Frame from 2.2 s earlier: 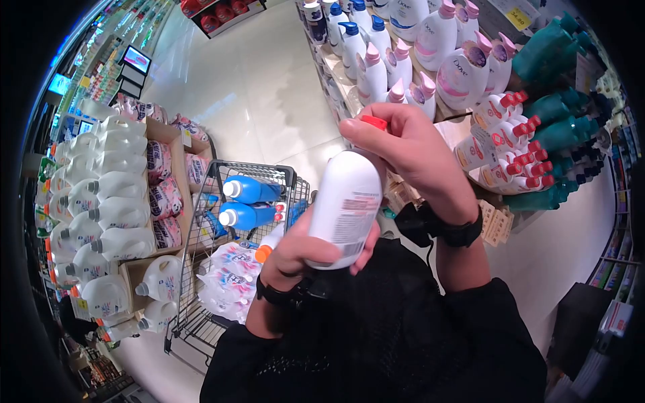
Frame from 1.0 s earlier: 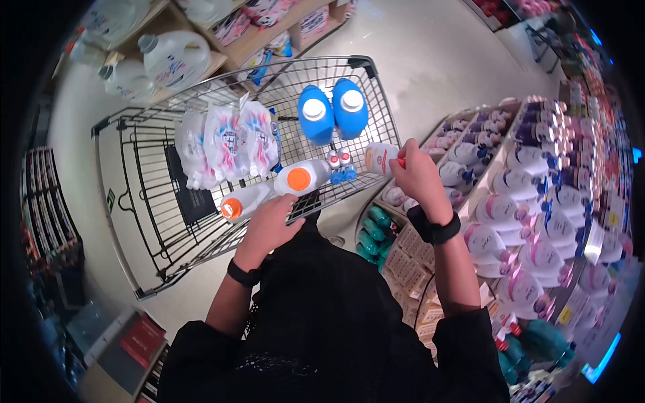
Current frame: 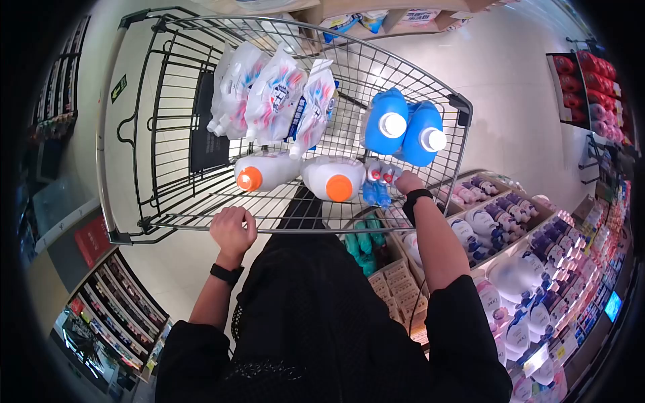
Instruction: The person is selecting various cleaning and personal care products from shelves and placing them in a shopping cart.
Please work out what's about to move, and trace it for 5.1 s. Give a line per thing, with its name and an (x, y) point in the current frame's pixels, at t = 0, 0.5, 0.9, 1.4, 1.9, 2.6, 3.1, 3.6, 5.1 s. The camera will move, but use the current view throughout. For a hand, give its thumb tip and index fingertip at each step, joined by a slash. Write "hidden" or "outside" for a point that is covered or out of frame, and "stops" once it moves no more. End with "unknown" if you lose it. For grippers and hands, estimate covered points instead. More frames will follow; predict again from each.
white bottle with red pump cap: (399, 178) (413, 180) stops
wire shopping cart: (297, 131) (302, 127) (291, 136) (280, 150) (318, 150) (319, 122) (390, 126) (447, 112) (541, 99)
left hand: (246, 213)/(245, 220) (252, 218)/(248, 228) (256, 222)/(252, 226) (247, 253)/(240, 242) (219, 246)/(213, 240) (76, 250)/(51, 212) (134, 224)/(119, 189) (190, 188)/(167, 148) (489, 30)/(478, 10)
right hand: (394, 182)/(400, 182) (367, 212)/(373, 210) (359, 223)/(359, 228) (369, 224)/(372, 223) (395, 228)/(397, 226) (436, 223)/(445, 214) (429, 225)/(458, 221) (450, 216)/(463, 215) (528, 142)/(527, 148)

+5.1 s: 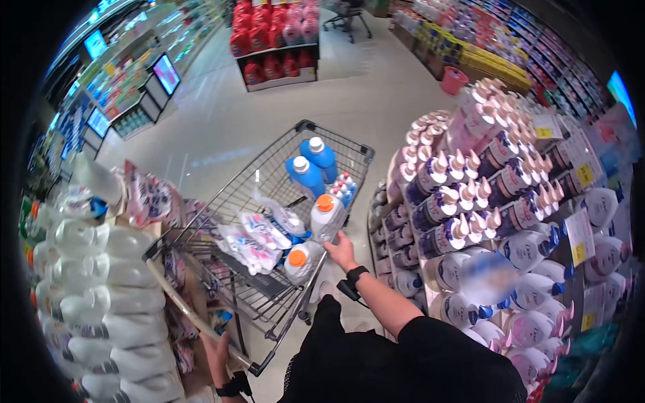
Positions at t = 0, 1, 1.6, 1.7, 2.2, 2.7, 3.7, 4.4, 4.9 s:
wire shopping cart: (270, 232) (273, 156) (288, 128) (286, 127) (290, 110) (301, 94) hidden hidden (383, 57)
left hand: (221, 340)/(206, 330) (207, 237)/(196, 227) (208, 191)/(201, 186) (210, 183)/(203, 180) (214, 152)/(209, 150) (223, 128)/(216, 124) unknown
right hand: (316, 243)/(324, 233) (316, 177)/(335, 166) (320, 147)/(339, 141) (319, 146)/(338, 140) (320, 130)/(339, 126) (324, 117)/(342, 117) unknown

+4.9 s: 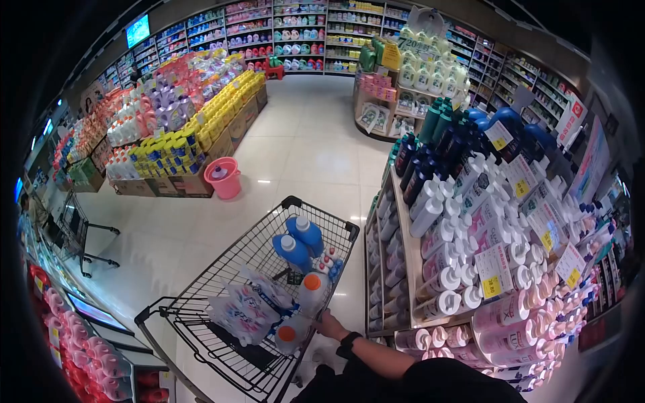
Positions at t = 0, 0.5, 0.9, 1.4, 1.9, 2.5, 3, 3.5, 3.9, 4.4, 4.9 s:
wire shopping cart: (262, 297) (261, 247) (271, 213) (285, 176) (298, 151) (309, 126) (315, 114) (321, 103) (322, 97) (322, 92) (330, 86)
left hand: (221, 402)/(215, 398) (215, 348)/(199, 336) (219, 294)/(197, 287) (231, 234)/(216, 228) (245, 194)/(237, 187) (259, 152)/(254, 147) (265, 131)/(260, 128) (279, 112)/(271, 110) (279, 103)/(277, 99) (286, 97)/(280, 95) (341, 85)/(337, 83)
right hand: (309, 321)/(319, 312) (307, 269)/(318, 265) (310, 232)/(322, 231) (317, 195)/(329, 197) (325, 169)/(336, 174) (330, 140)/(339, 145) (332, 120)/(341, 126) (336, 111)/(344, 114) (336, 105)/(342, 108) (341, 95)/(344, 102) (350, 93)/(352, 96)

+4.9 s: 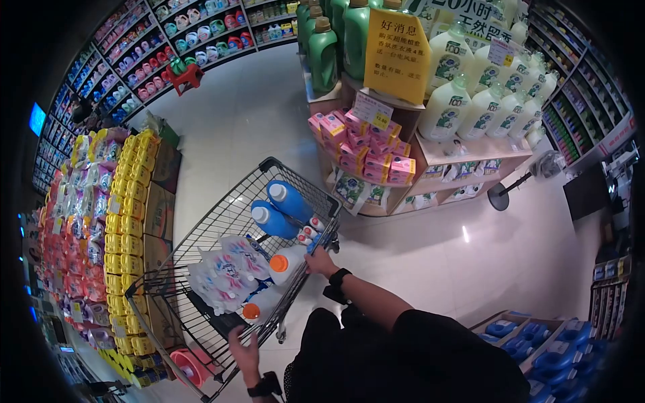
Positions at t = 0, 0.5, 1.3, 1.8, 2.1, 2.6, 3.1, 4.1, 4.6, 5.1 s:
wire shopping cart: (237, 272) (238, 262) (240, 259) (243, 258) (242, 256) (242, 246) (232, 258) stops
pink soap multipack with yellow stripe: (401, 169) (401, 169) (400, 168) (398, 173) (400, 173) (397, 178) (339, 177) (312, 154) (292, 215) (312, 207)
left hand: (265, 328)/(252, 320) (294, 273)/(290, 264) (323, 228)/(314, 218) (322, 224)/(311, 215) (317, 217)/(307, 207) (333, 189)/(327, 175) (321, 155)/(319, 155) (296, 161)/(294, 151) (268, 180)/(295, 176) (281, 189)/(309, 186)
right hand: (301, 254)/(309, 255) (314, 236)/(320, 244) (403, 170)/(405, 156) (404, 170)/(403, 159) (404, 178)/(408, 166) (398, 168)/(398, 165) (348, 135)/(339, 153) (325, 163)/(329, 119) (321, 170)/(311, 131) (312, 156)/(299, 150)

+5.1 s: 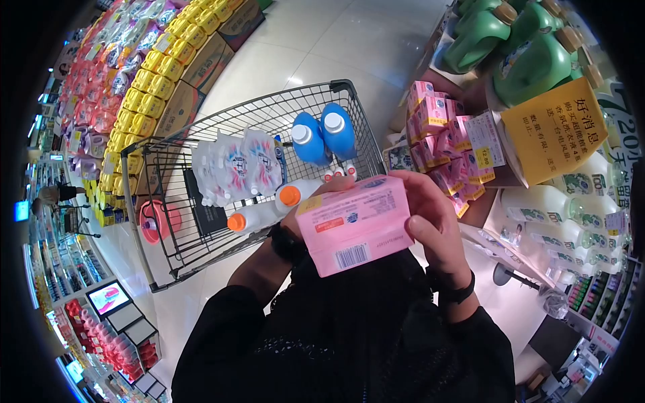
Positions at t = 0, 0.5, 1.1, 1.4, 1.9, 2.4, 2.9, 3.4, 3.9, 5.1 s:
pink soap multipack with yellow stripe: (355, 225) (348, 197) (352, 205) (348, 203) (347, 207) (295, 170) (275, 167) (312, 176) (294, 173) (294, 173)
left hand: (336, 174)/(369, 185) (359, 216)/(349, 160) (342, 209)/(341, 162) (341, 214)/(337, 160) (336, 224)/(338, 190) (283, 213)/(276, 199) (246, 236)/(240, 235) (252, 232)/(247, 236) (253, 229)/(247, 230) (398, 213)/(396, 209)
right hand: (402, 220)/(391, 174) (373, 245)/(404, 169) (377, 238)/(402, 173) (367, 235)/(392, 170) (346, 220)/(350, 188) (286, 180)/(297, 153) (267, 170)/(277, 151) (298, 177)/(300, 167) (261, 154)/(266, 153) (476, 198)/(485, 193)

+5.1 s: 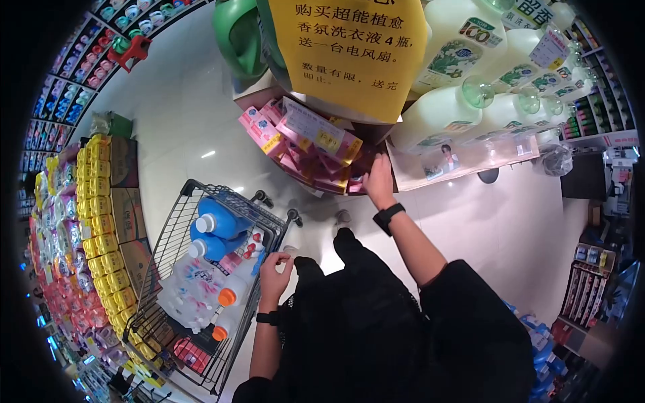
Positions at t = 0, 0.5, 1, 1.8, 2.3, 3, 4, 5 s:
pink soap multipack with yellow stripe: (266, 136) (266, 136) (266, 136) (265, 130) (261, 142) (214, 318) (220, 322) (214, 314)
left hand: (292, 261)/(288, 259) (294, 269)/(291, 266) (290, 268)/(288, 267) (244, 289)/(241, 287) (235, 296)/(232, 293) (226, 342)/(190, 304) (191, 340)/(187, 311) (214, 357)/(176, 325)
right hand: (369, 170)/(373, 156) (368, 172)/(369, 164) (338, 201)/(345, 206) (251, 136)/(265, 117) (233, 155)/(246, 135) (216, 343)/(165, 307) (212, 338)/(205, 299) (207, 299)/(209, 303)

